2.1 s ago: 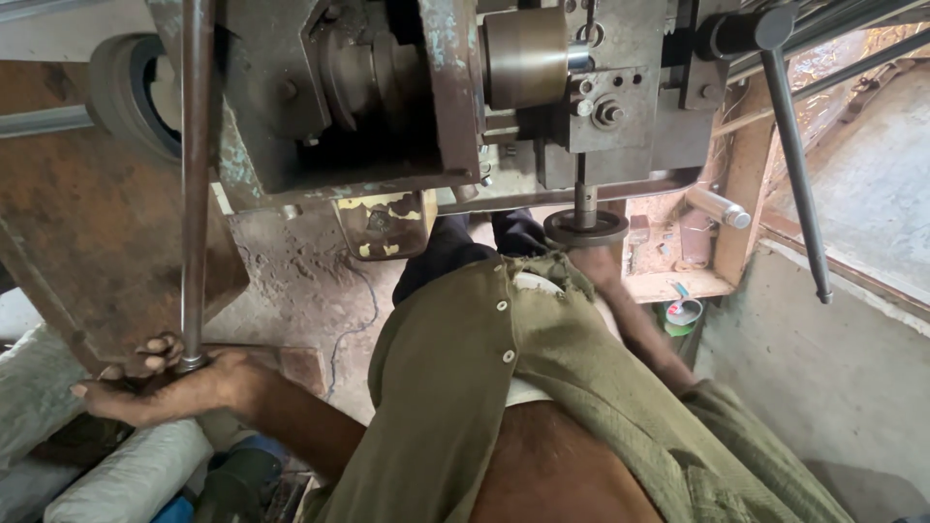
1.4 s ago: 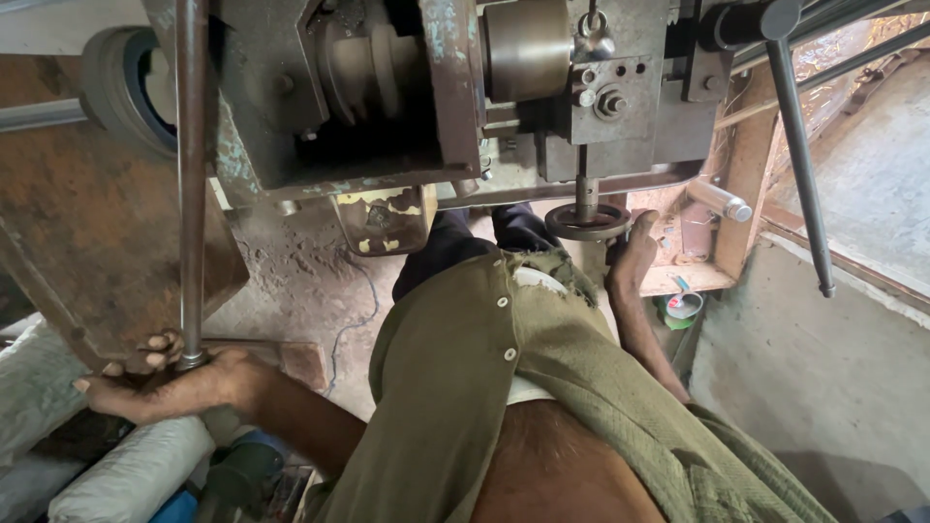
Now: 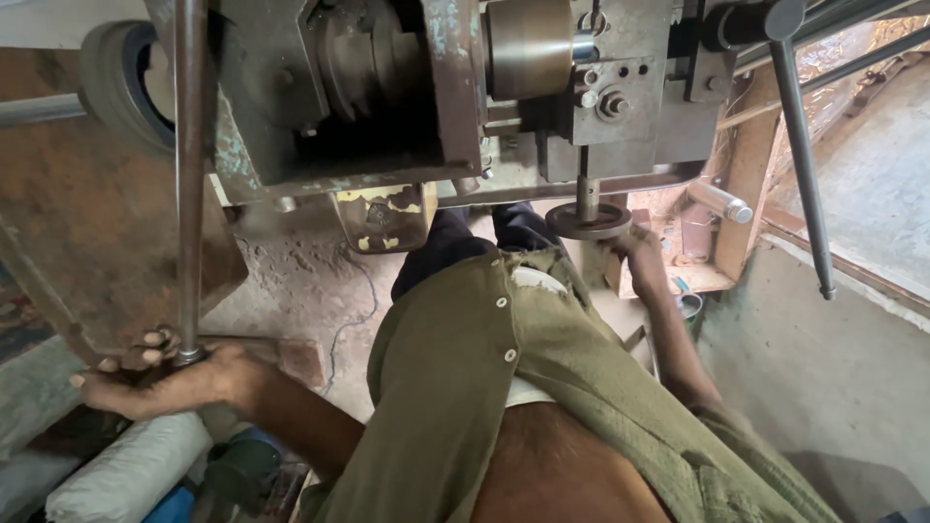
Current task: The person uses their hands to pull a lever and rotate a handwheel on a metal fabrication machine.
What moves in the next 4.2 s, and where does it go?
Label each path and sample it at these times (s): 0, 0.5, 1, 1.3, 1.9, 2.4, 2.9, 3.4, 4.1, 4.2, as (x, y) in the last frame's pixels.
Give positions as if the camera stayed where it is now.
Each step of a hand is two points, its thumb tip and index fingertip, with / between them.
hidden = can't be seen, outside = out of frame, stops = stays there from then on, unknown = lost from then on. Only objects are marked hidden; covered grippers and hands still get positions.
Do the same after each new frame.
left hand: (86, 388)/(123, 358) (83, 387)/(118, 361) (84, 386)/(127, 362) (85, 383)/(126, 361) (129, 379)/(90, 371) (81, 389)/(123, 364) (88, 387)/(130, 364) (99, 395)/(127, 357) (138, 376)/(116, 372) (104, 386)/(113, 368)
right hand: (608, 243)/(597, 231) (646, 213)/(604, 213) (633, 223)/(600, 231) (571, 217)/(565, 219) (573, 221)/(570, 220) (546, 236)/(552, 224) (657, 212)/(607, 233) (554, 227)/(560, 227) (575, 227)/(561, 219) (563, 227)/(554, 218)

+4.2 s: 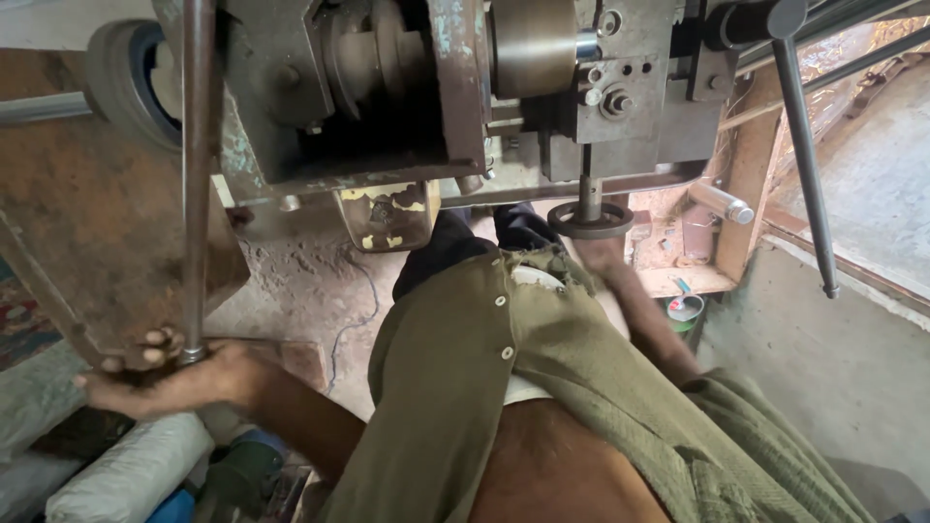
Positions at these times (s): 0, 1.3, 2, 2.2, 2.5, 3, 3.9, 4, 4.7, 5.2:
left hand: (109, 382)/(117, 365) (90, 385)/(131, 365) (102, 386)/(137, 363) (116, 394)/(123, 356) (96, 387)/(117, 355) (86, 385)/(133, 361) (92, 385)/(134, 365) (93, 385)/(137, 366) (98, 399)/(110, 354) (92, 387)/(131, 362)
right hand: (564, 228)/(556, 219) (656, 208)/(611, 220) (550, 249)/(548, 248) (576, 230)/(564, 220) (585, 244)/(575, 235) (623, 215)/(594, 242) (572, 220)/(564, 226) (608, 226)/(598, 232) (586, 248)/(580, 236) (611, 227)/(589, 252)

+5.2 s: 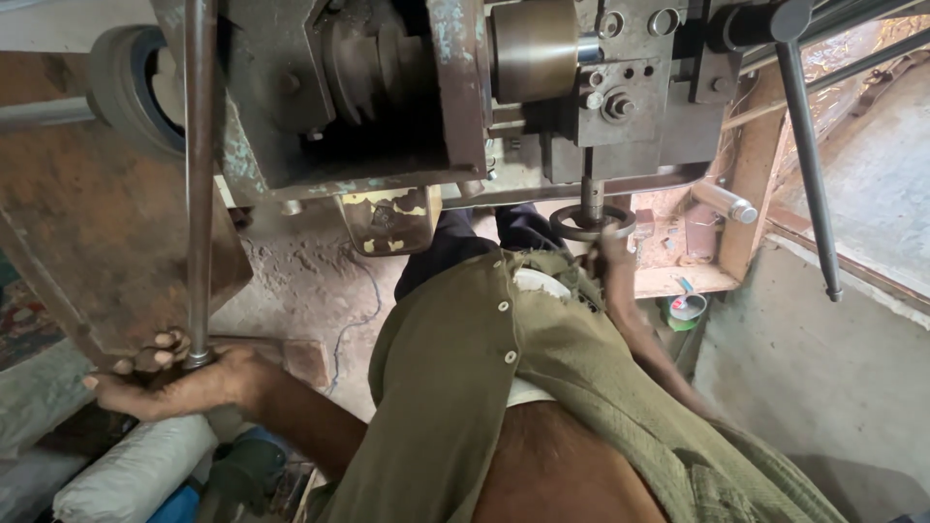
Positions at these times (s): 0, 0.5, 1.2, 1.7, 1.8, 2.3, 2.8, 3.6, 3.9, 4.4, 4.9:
left hand: (96, 386)/(134, 361) (97, 385)/(134, 361) (98, 382)/(142, 360) (93, 385)/(134, 363) (96, 384)/(137, 367) (94, 387)/(138, 367) (96, 386)/(140, 367) (110, 399)/(134, 370) (116, 404)/(128, 360) (120, 406)/(120, 362) (102, 397)/(131, 365)
right hand: (614, 227)/(591, 252) (665, 212)/(617, 224) (577, 254)/(573, 253) (571, 247)/(569, 236) (602, 242)/(593, 239) (630, 223)/(597, 235) (660, 215)/(617, 236) (559, 237)/(563, 227) (543, 240)/(549, 228) (582, 235)/(571, 233) (660, 216)/(611, 234)

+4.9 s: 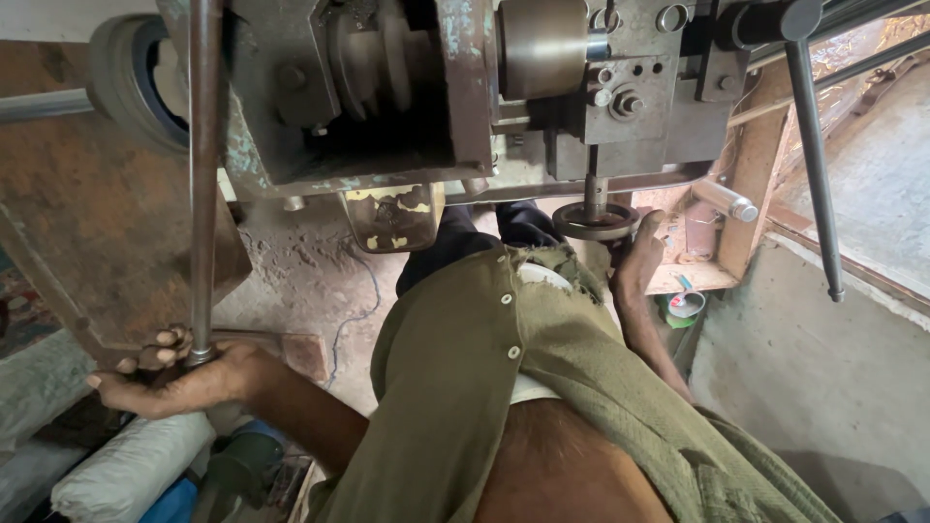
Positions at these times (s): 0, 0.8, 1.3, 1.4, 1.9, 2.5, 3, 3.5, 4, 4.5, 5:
right hand: (662, 213)/(613, 231) (602, 250)/(591, 261) (560, 229)/(559, 215) (591, 246)/(591, 223) (639, 222)/(601, 241) (644, 212)/(606, 220) (607, 246)/(597, 246) (575, 228)/(574, 219) (574, 234)/(576, 232) (662, 213)/(616, 215) (591, 222)/(584, 227)

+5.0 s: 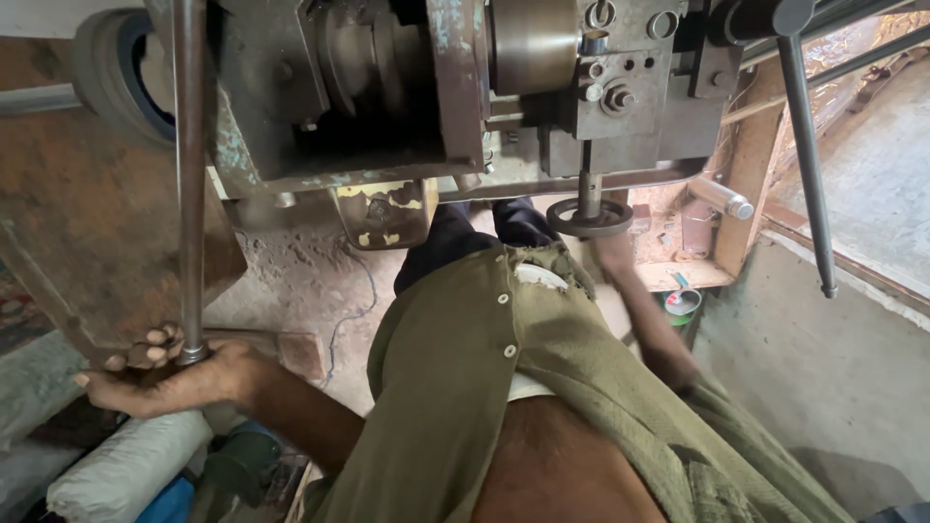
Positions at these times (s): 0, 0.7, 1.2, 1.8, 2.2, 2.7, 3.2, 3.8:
left hand: (88, 384)/(134, 362) (81, 380)/(124, 356) (80, 383)/(125, 365) (84, 384)/(133, 366) (86, 383)/(131, 361) (137, 364)/(97, 364) (83, 380)/(126, 357) (82, 381)/(126, 362)
right hand: (586, 220)/(579, 225) (562, 230)/(556, 217) (592, 224)/(576, 237) (645, 205)/(606, 209) (597, 217)/(587, 219) (574, 218)/(568, 212) (566, 221)/(562, 208) (658, 210)/(608, 220)

